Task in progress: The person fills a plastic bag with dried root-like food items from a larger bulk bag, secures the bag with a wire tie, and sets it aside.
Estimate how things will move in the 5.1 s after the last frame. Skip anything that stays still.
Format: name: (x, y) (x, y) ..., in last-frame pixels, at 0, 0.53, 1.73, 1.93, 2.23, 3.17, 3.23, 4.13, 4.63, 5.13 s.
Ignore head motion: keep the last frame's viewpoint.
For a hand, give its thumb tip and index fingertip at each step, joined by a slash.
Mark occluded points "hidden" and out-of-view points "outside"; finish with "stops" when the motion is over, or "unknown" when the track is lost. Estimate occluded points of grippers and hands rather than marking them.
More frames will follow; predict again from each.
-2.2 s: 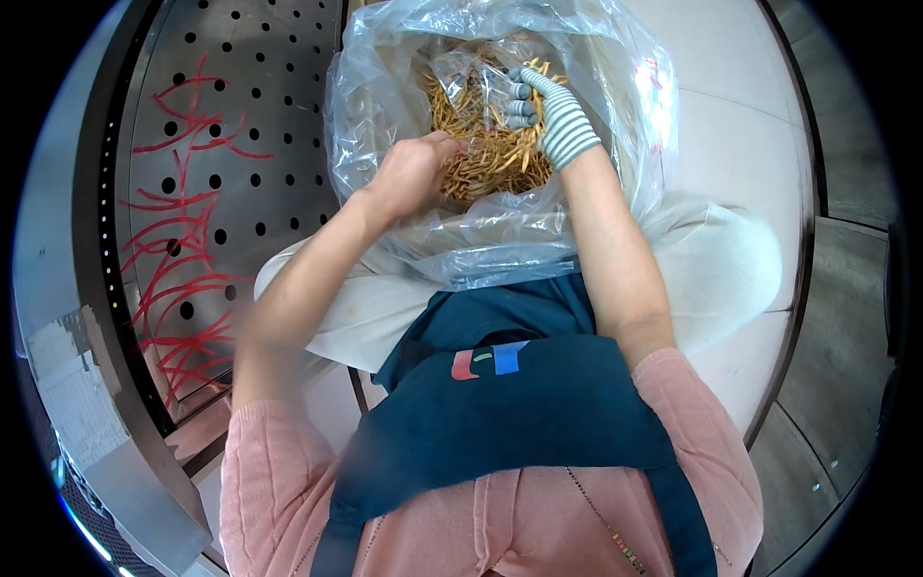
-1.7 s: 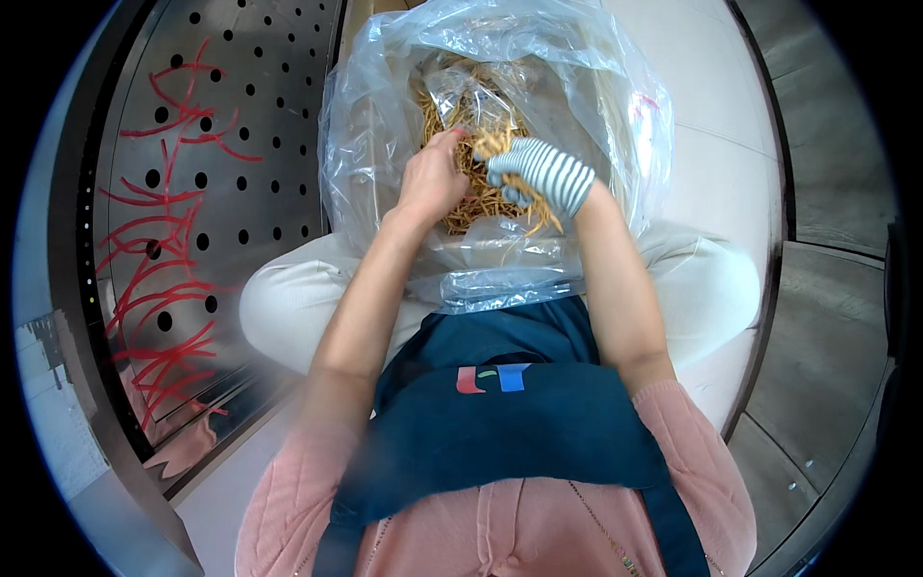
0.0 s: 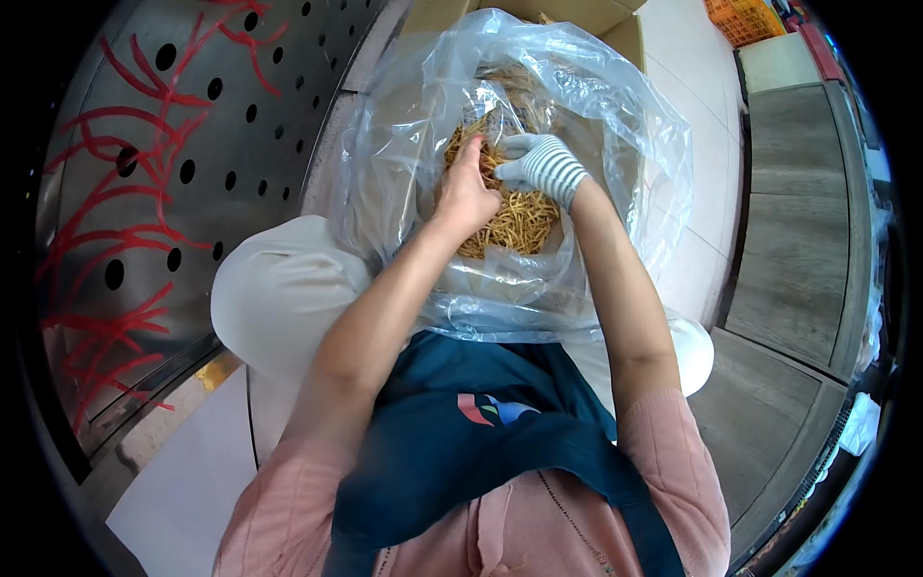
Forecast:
clear plastic bag of dried roots: (489, 123) (500, 122) (562, 151) (548, 149) (454, 263) (356, 398) (358, 400) (357, 396) (359, 393) (371, 387)
red peel-off strip: hidden hidden (649, 98) (630, 10) (544, 63) (296, 302) (294, 305) (316, 300) (339, 282) (333, 280)
left hand: (493, 192)/(480, 138) (495, 191)/(482, 138) (551, 221)/(526, 90) (557, 204)/(520, 115) (486, 352)/(429, 229) (328, 403)/(257, 377) (329, 408)/(258, 382) (351, 366)/(338, 357) (365, 340)/(342, 323) (356, 338)/(355, 326)
right hand: (499, 167)/(501, 154) (494, 164)/(501, 157) (627, 120)/(607, 115) (679, 151)/(641, 89) (473, 340)/(466, 236) (384, 414)/(379, 327) (385, 415)/(378, 328) (390, 423)/(371, 317) (396, 406)/(379, 316) (354, 299)/(348, 271)

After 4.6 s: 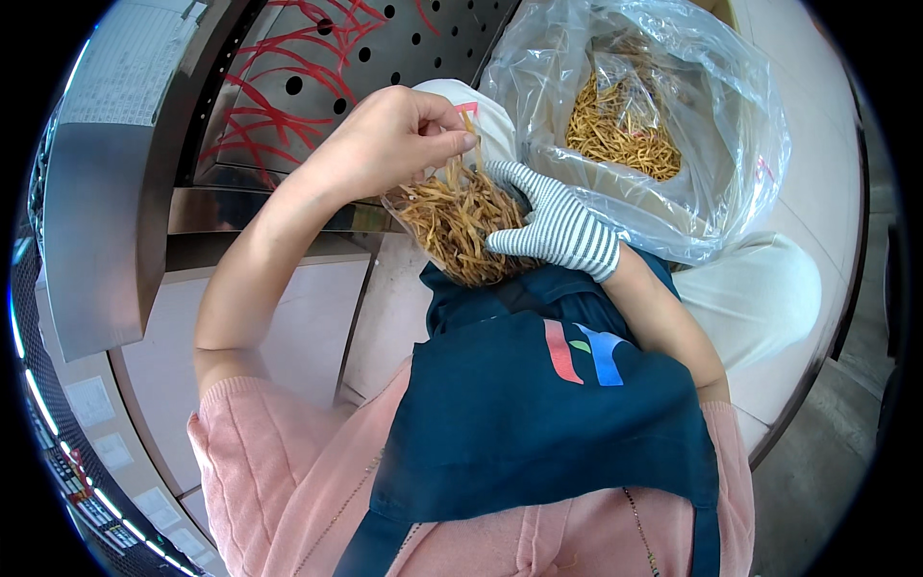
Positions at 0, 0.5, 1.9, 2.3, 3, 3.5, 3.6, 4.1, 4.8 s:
clear plastic bag of dried roots: (459, 216) (471, 213) (479, 218) (479, 213) (483, 211) (485, 212) stops
red peel-off strip: (463, 108) (459, 105) (447, 100) (458, 98) (453, 101) (459, 97) (462, 97) (472, 100) (478, 96)
left hand: (473, 142)/(459, 142) (467, 151)/(469, 152) (472, 162)/(467, 138) (459, 137)/(453, 135) (452, 191)/(448, 167) (457, 166)/(453, 160) (459, 175)/(454, 169) (465, 170)/(461, 161) (493, 155)/(483, 148)
right hand: (489, 244)/(494, 170) (471, 116)/(473, 113) (482, 199)/(492, 146) (491, 157)/(503, 138) (522, 140)/(524, 143) (520, 141)/(513, 135) (526, 138)/(517, 136) (534, 144)/(518, 129) (535, 127)/(524, 135)

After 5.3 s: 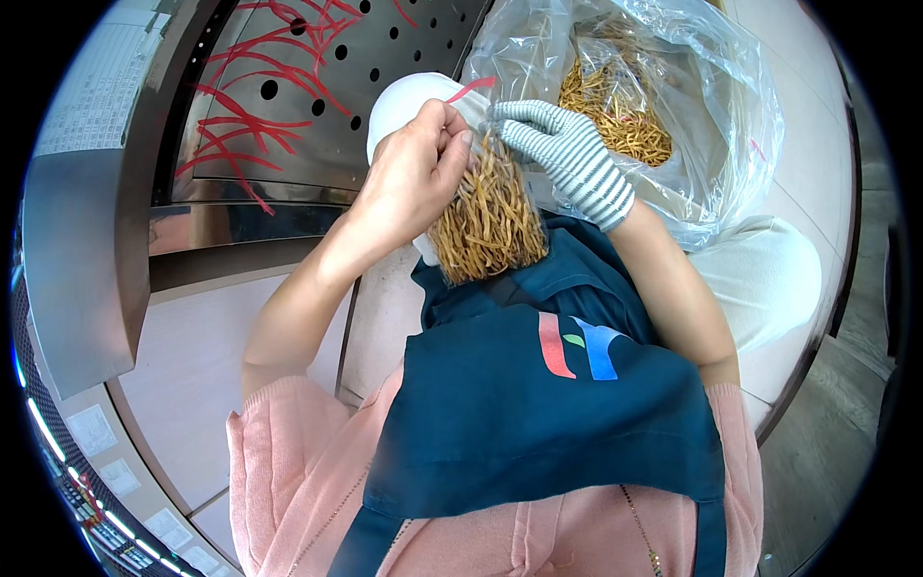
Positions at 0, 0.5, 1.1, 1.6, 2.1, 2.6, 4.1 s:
red peel-off strip: (470, 88) (458, 92) (486, 95) (358, 137) (377, 140) (393, 143) (374, 170)
left hand: (469, 136)/(458, 135) (463, 137)/(454, 135) (478, 117)/(468, 105) (470, 95)/(468, 88) (323, 90)/(301, 64) (418, 146)/(418, 136) (411, 177)/(404, 177)
right hand: (505, 128)/(498, 115) (497, 124)/(496, 124) (499, 132)/(496, 104) (493, 136)/(489, 104) (520, 131)/(512, 114) (520, 127)/(510, 121) (505, 153)/(501, 137)

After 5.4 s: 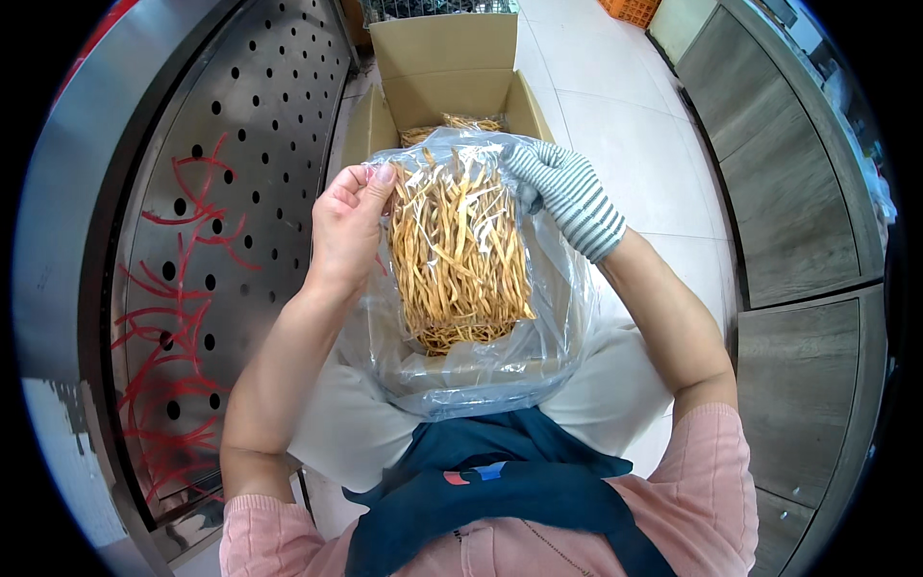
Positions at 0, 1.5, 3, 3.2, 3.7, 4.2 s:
clear plastic bag of dried roots: (459, 242) (457, 221) (468, 131) stops
red peel-off strip: (381, 264) hidden (429, 253) (448, 247) (463, 243) (239, 145)
left hand: (389, 168)/(392, 178) (397, 208)/(430, 221) (407, 242)/(416, 215) (410, 262)/(416, 251) (448, 252)/(445, 260) (198, 133)/(205, 128)
right hand: (509, 151)/(501, 167) (470, 228)/(468, 211) (451, 242)/(451, 263) (477, 232)/(479, 256) (494, 235)/(493, 255) (495, 221)/(493, 240)

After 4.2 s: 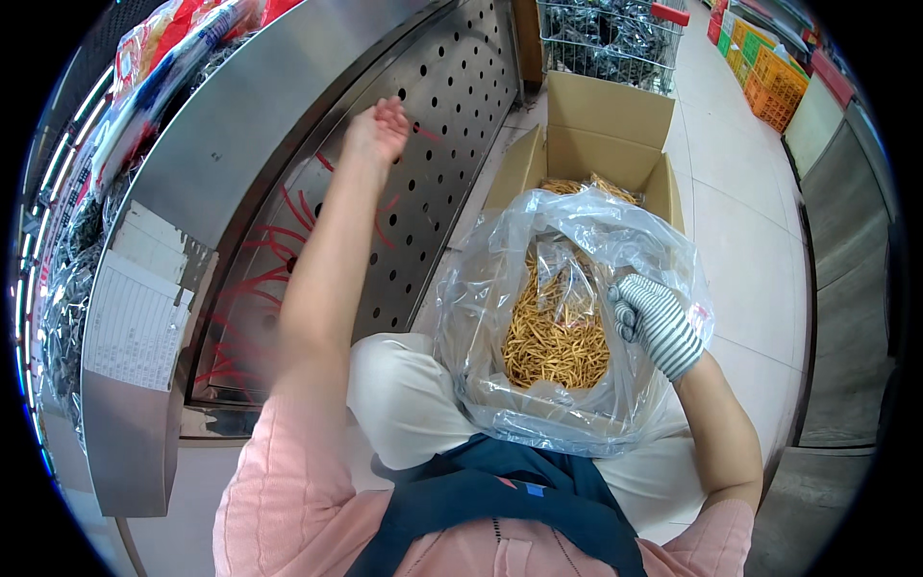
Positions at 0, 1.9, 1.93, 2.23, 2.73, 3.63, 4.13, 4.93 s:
empty clear plastic bag: hidden (678, 326) (678, 326) (682, 327) (715, 180) (564, 281) (582, 288) (578, 292)
left hand: (389, 106)/(396, 105) (528, 306)/(529, 311) (527, 307)/(529, 311) (529, 309)/(531, 313) (541, 274)/(546, 280) (541, 279)/(542, 278) (553, 307)/(560, 296) (530, 319)/(548, 307)
right hand: (624, 280)/(616, 296) (666, 348)/(673, 347) (665, 352)/(672, 351) (677, 348)/(678, 348) (740, 184)/(737, 173) (555, 311)/(566, 301) (557, 312)/(549, 317) (549, 319)/(552, 333)

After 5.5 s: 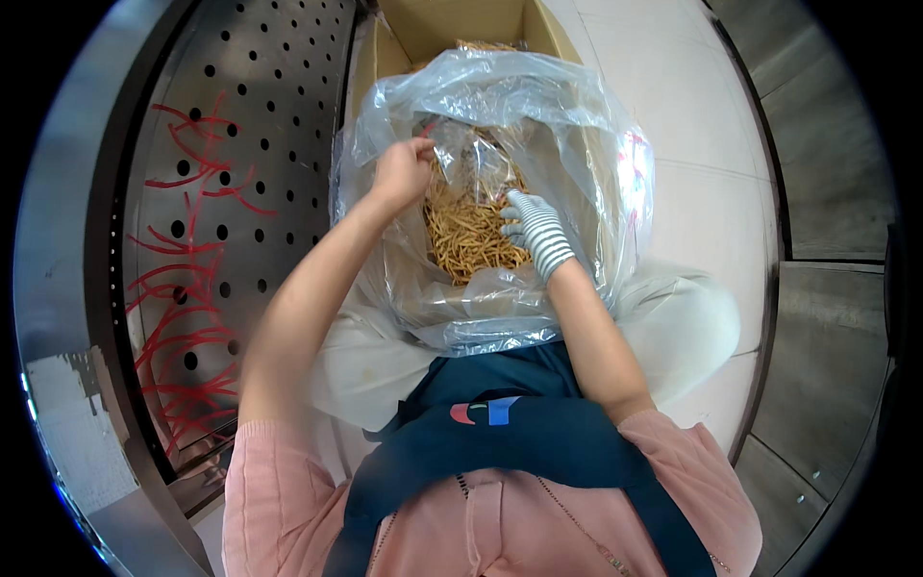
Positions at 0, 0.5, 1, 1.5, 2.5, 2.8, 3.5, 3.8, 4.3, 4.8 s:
bunch of dried roots: hidden (492, 224) (492, 224) (492, 224) (485, 199) (469, 182) (459, 178) (449, 183) (466, 190) (470, 185)
left hand: (419, 159)/(430, 140) (454, 215)/(451, 208) (464, 169)/(454, 156) (481, 210)/(486, 198) (469, 222)/(469, 195) (463, 202)/(455, 176) (476, 175)/(473, 170) (471, 187)/(461, 179) (449, 192)/(447, 189) (498, 207)/(491, 192)
right hand: (508, 191)/(509, 196) (549, 185)/(553, 187) (544, 181)/(544, 184) (551, 179)/(549, 181) (558, 168)/(552, 168) (515, 155)/(509, 153) (463, 235)/(480, 192) (464, 243)/(481, 196) (492, 220)/(515, 193) (460, 233)/(468, 187)

